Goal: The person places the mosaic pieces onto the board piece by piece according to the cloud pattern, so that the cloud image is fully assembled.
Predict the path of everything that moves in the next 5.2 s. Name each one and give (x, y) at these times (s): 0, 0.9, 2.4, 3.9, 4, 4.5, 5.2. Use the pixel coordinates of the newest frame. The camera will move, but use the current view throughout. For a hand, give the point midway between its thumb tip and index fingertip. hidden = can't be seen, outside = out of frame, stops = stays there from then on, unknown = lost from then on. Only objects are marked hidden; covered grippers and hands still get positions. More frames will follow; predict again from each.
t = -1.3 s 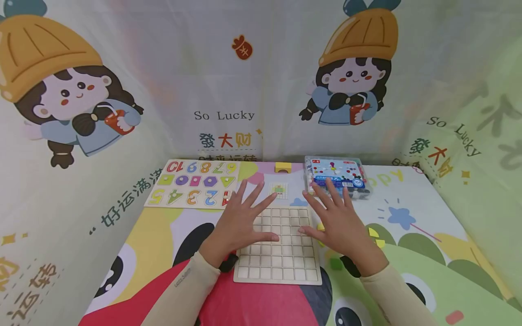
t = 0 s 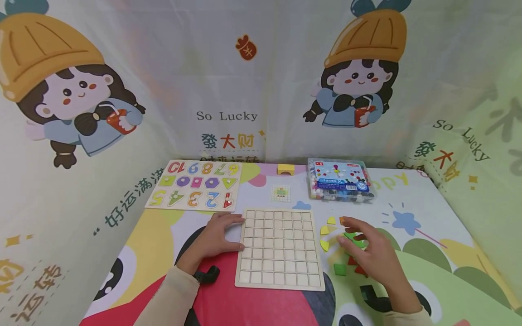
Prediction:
orange square mosaic piece: (342, 220) (342, 220) (343, 221) (340, 219) (336, 218) (301, 219) (278, 222)
right hand: (342, 230) (359, 227) (343, 222) (340, 221) (335, 220) (299, 222) (276, 225)

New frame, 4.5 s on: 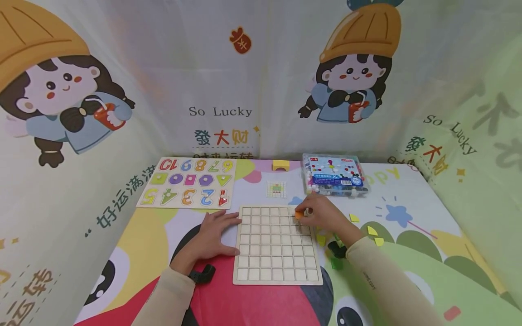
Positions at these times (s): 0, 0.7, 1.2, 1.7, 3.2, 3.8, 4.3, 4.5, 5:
orange square mosaic piece: (299, 215) (276, 219) stops
yellow curved mosaic piece: (354, 218) (354, 218) (354, 218) (354, 218) (354, 217) (354, 218) (354, 218) (351, 219) (330, 216)
right hand: (296, 218) (273, 222) (272, 222) (272, 223) (354, 221) (355, 224) (353, 223) (350, 224) (330, 221)

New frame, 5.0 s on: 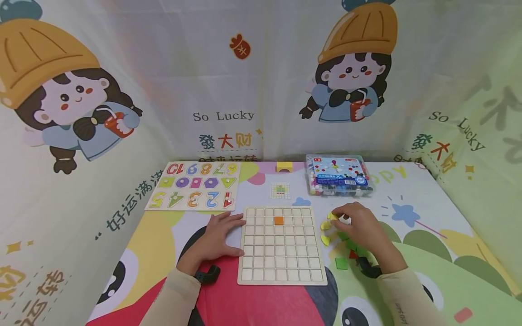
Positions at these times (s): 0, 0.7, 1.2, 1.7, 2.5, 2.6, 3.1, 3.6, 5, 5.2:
yellow curved mosaic piece: (333, 216) (296, 216) (288, 219) stops
right hand: (333, 221) (295, 222) (287, 224) (286, 227) (297, 222) (307, 221) (354, 225) (380, 229) (377, 233) (369, 229)

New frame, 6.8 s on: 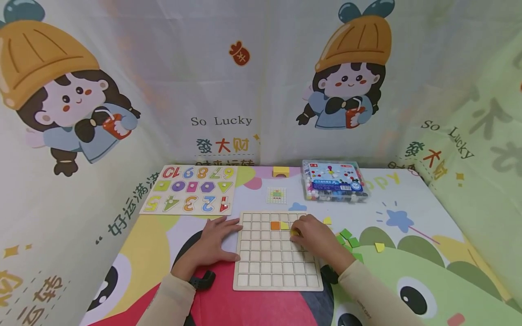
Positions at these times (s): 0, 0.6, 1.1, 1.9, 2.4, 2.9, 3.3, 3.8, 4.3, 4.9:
yellow curved mosaic piece: (379, 247) (379, 247) (379, 247) (379, 247) (379, 247) (380, 245) (379, 245) (379, 244) (365, 237) (314, 237)
right hand: (292, 239) (292, 240) (297, 235) (359, 240) (378, 246) (379, 251) (379, 251) (378, 250) (363, 243) (312, 243)

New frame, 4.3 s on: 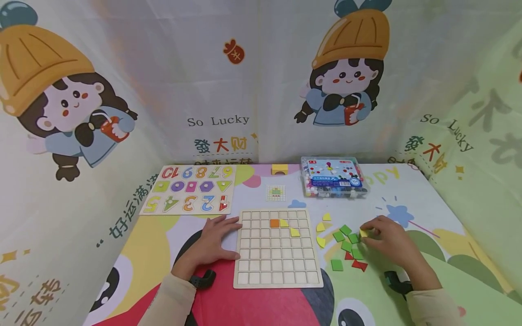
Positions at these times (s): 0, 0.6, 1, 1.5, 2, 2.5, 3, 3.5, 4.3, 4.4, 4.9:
yellow curved mosaic piece: (364, 234) (313, 235) (298, 241) stops
right hand: (362, 240) (311, 241) (298, 248) (293, 248) (294, 248) (298, 245) (320, 228) (327, 220) stops

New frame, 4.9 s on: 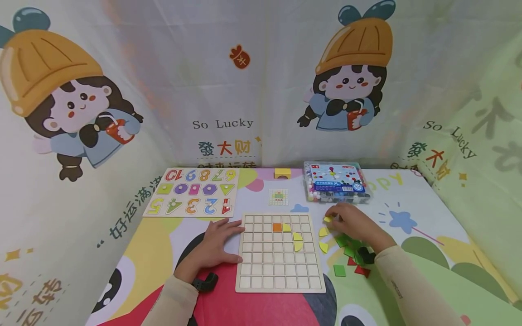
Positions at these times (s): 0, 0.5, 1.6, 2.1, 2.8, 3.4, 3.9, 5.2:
yellow curved mosaic piece: (327, 219) (302, 214) (267, 226) stops
right hand: (328, 223) (303, 218) (265, 231) (264, 233) (274, 227) (312, 228) (322, 237) (323, 238)

